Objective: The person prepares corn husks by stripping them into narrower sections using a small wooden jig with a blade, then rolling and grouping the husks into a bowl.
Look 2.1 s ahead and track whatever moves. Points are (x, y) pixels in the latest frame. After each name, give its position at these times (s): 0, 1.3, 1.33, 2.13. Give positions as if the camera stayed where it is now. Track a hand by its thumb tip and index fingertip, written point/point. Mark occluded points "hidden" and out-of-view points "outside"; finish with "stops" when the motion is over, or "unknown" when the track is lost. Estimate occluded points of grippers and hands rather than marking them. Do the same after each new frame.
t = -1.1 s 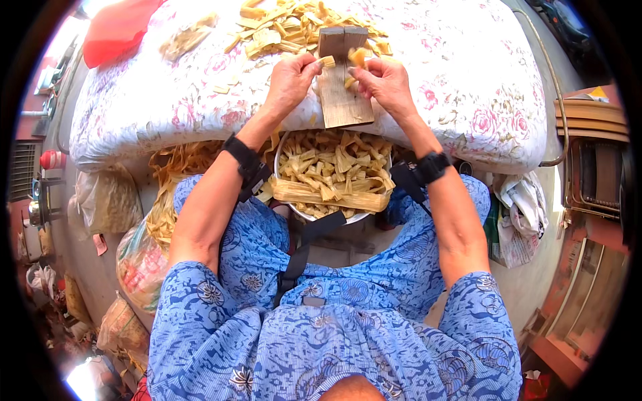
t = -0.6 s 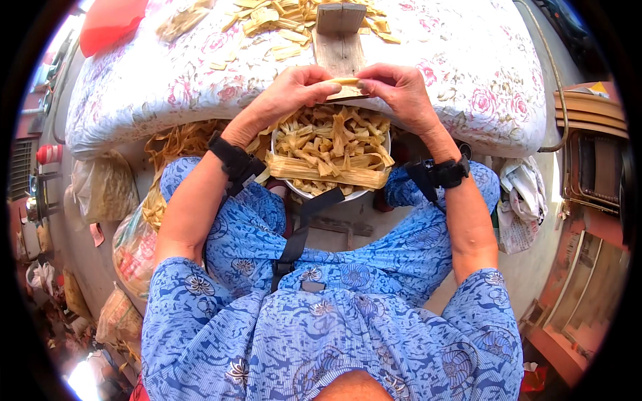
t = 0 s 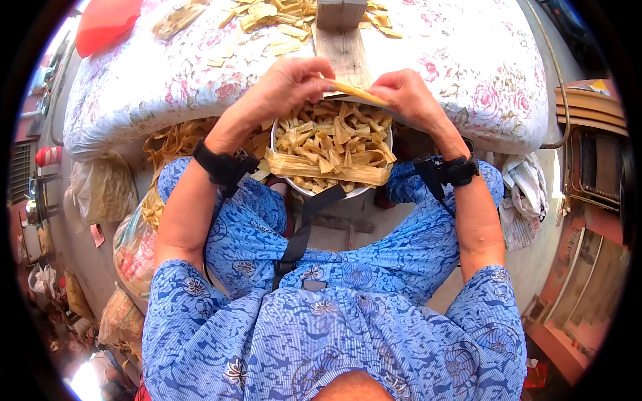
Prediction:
pale yellow corn husk strip: (354, 91) (346, 73) (345, 70) (359, 51)
left hand: (331, 84)/(328, 84) (345, 79)/(340, 75) (343, 77)/(339, 75) (330, 56)/(330, 72)
right hand: (364, 94)/(369, 101) (353, 79)/(346, 73) (352, 77)/(344, 71) (372, 44)/(372, 49)

